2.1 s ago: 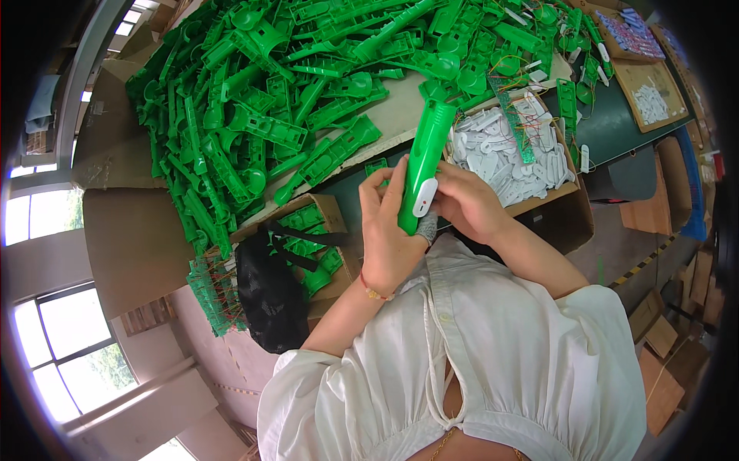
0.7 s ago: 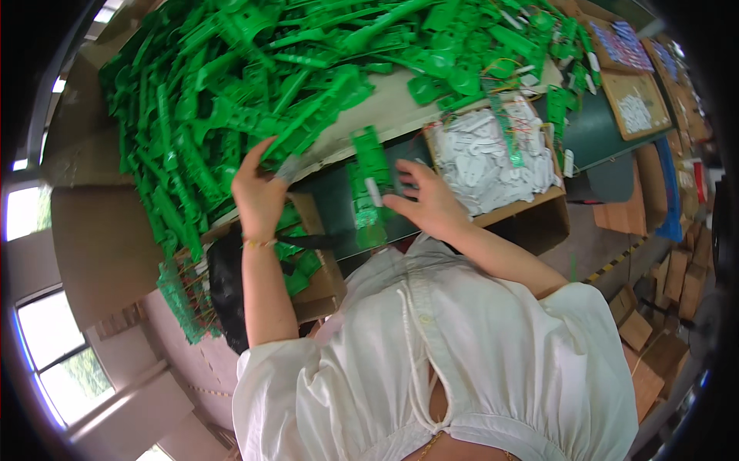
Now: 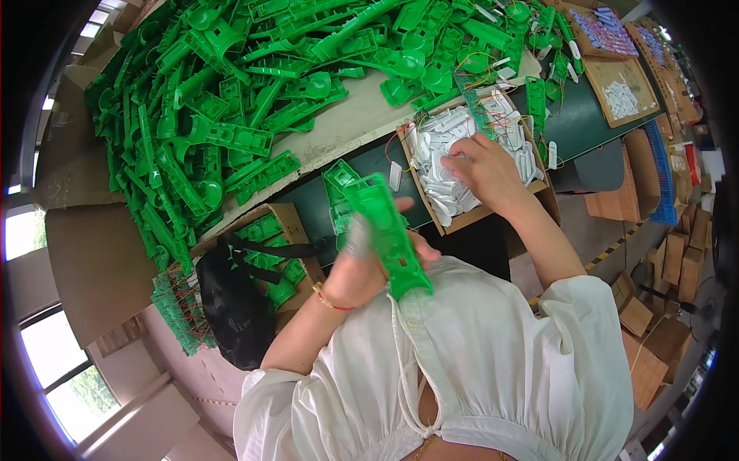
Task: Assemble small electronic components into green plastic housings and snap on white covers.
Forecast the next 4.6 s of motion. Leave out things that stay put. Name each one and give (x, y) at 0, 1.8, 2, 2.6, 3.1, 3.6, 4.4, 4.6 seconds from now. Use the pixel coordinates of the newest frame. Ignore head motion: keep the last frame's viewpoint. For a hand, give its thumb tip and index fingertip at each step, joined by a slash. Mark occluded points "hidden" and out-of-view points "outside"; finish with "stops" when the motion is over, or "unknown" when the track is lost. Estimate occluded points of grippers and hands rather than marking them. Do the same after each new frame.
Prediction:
green plastic housing: (389, 236) (345, 166) (333, 158) (338, 134) (325, 151) (342, 141) (357, 154) (363, 165)
white oval cover: hidden (351, 193) (336, 190) (343, 197) (342, 192) (341, 186) (346, 179) (350, 184)
small circuit board with wires and white battery: (418, 120) (418, 120) (425, 118) (394, 167) (384, 189) (364, 187) (373, 200) (379, 202)
left hand: (361, 207)/(412, 201) (378, 200)/(362, 171) (359, 193)/(348, 166) (392, 179)/(355, 133) (298, 151)/(339, 134) (310, 168)/(355, 136) (362, 189)/(375, 160) (367, 187)/(380, 163)
right hand: (462, 169)/(452, 160) (415, 159)/(420, 152) (432, 122)/(437, 113) (405, 173)/(414, 160) (403, 197)/(390, 165) (388, 196)/(374, 181) (386, 209)/(381, 187) (393, 191)/(396, 146)

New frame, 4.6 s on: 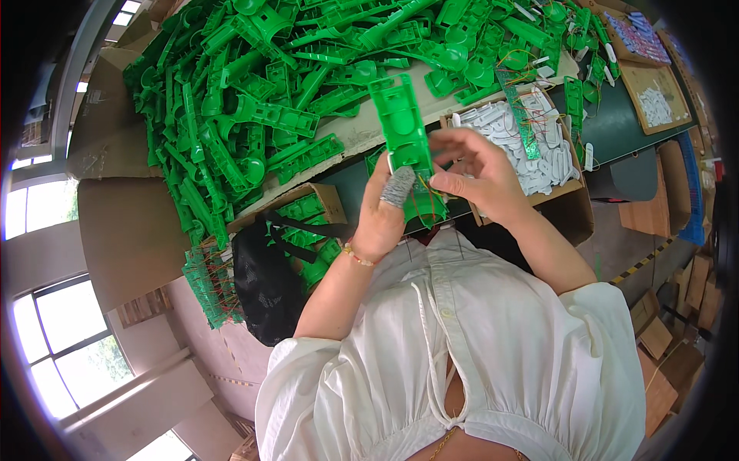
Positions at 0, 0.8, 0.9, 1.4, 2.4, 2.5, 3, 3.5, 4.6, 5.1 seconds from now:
green plastic housing: (406, 148) (424, 142) (432, 139) (457, 164) (447, 182) (450, 129) (475, 154) (471, 145) (420, 139) (413, 109)
white oval cover: (393, 164) (409, 182) (409, 173) (423, 196) (416, 205) (422, 178) (473, 182) (478, 165) (433, 165) (413, 147)
left hand: (410, 167)/(423, 147) (424, 202)/(426, 156) (425, 199)/(422, 148) (439, 211)/(427, 163) (441, 213)/(416, 173) (443, 210)/(417, 155) (437, 210)/(450, 187) (399, 216)/(367, 196) (447, 200)/(415, 136) (409, 165)/(393, 105)
right hand: (435, 174)/(439, 131) (443, 190)/(433, 165) (444, 185)/(434, 161) (443, 203)/(440, 171) (442, 201)/(438, 168) (444, 181)/(429, 149) (473, 144)/(421, 141) (470, 133)/(424, 138) (438, 141)/(424, 147) (409, 140)/(418, 139)

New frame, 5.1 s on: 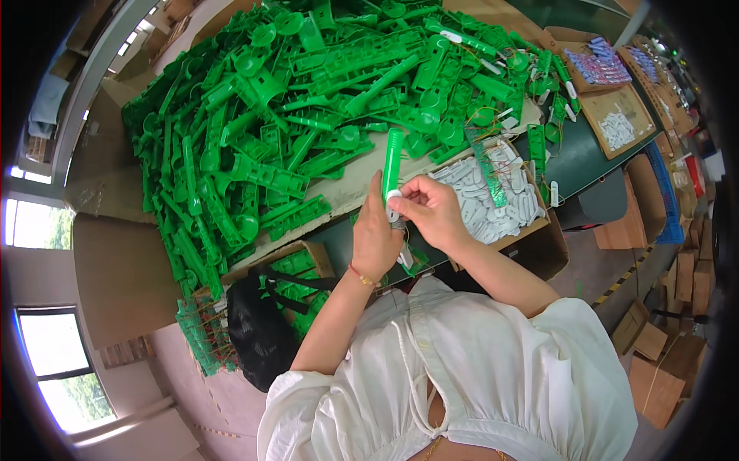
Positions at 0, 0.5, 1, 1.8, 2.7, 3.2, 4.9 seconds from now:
green plastic housing: (394, 171) (351, 153) (362, 159) (362, 168) (396, 104) (248, 183) (205, 330)
white oval cover: (394, 204) (403, 173) (392, 145) stops
small circuit board with wires and white battery: hidden (362, 182) (374, 192) (376, 197) (408, 162) (401, 163) (401, 163)
left hand: (391, 221)/(376, 168) (378, 187)/(357, 161) (400, 206)/(375, 163) (358, 184)/(374, 182) (356, 138)/(363, 121) (232, 227)/(233, 208) (214, 372)/(211, 343)
right hand: (391, 199)/(399, 198) (403, 166)/(404, 165) (378, 200)/(369, 177) (378, 205)/(376, 188) (419, 191)/(419, 171) (403, 214)/(398, 195) (271, 361)/(234, 344)

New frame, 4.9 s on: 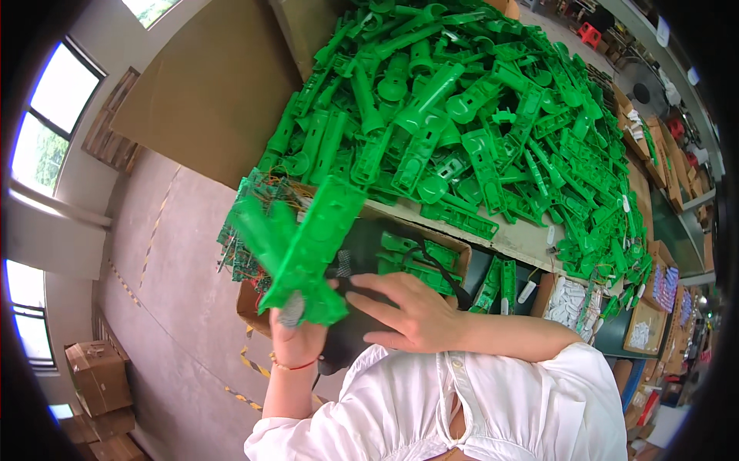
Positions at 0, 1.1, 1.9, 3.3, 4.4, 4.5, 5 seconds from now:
bunch of green housings: hidden hidden hidden (600, 174) (616, 215) (614, 215) (607, 207)
left hand: (288, 301)/(300, 261) (190, 183)/(197, 176) (391, 217)/(400, 186) (477, 234)/(481, 221) (484, 254)/(485, 231) (483, 255)/(483, 230) (477, 253)/(478, 228)
right hand: (373, 335)/(355, 293) (499, 314)/(502, 294) (482, 228)/(499, 191) (565, 212)/(583, 174) (617, 219)/(610, 205) (617, 219)/(609, 208) (610, 194)/(623, 196)

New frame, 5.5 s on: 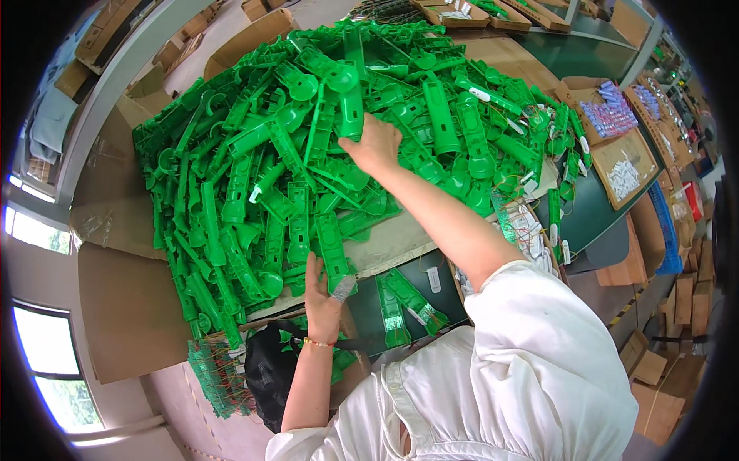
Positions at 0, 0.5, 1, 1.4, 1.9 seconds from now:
green plastic housing: (333, 250) (363, 298) (363, 298) (363, 298) hidden
green plastic housing: (351, 113) (399, 203) (408, 244) (397, 273) (369, 289)
left hand: (352, 280)/(317, 253) (324, 233)/(324, 219) (349, 267)/(351, 251) (361, 279)/(338, 245) (317, 316)/(336, 296)
right hand: (341, 141)/(363, 121) (343, 239)/(341, 218) (404, 261)/(398, 229) (406, 287)/(387, 260) (417, 198)/(372, 236)

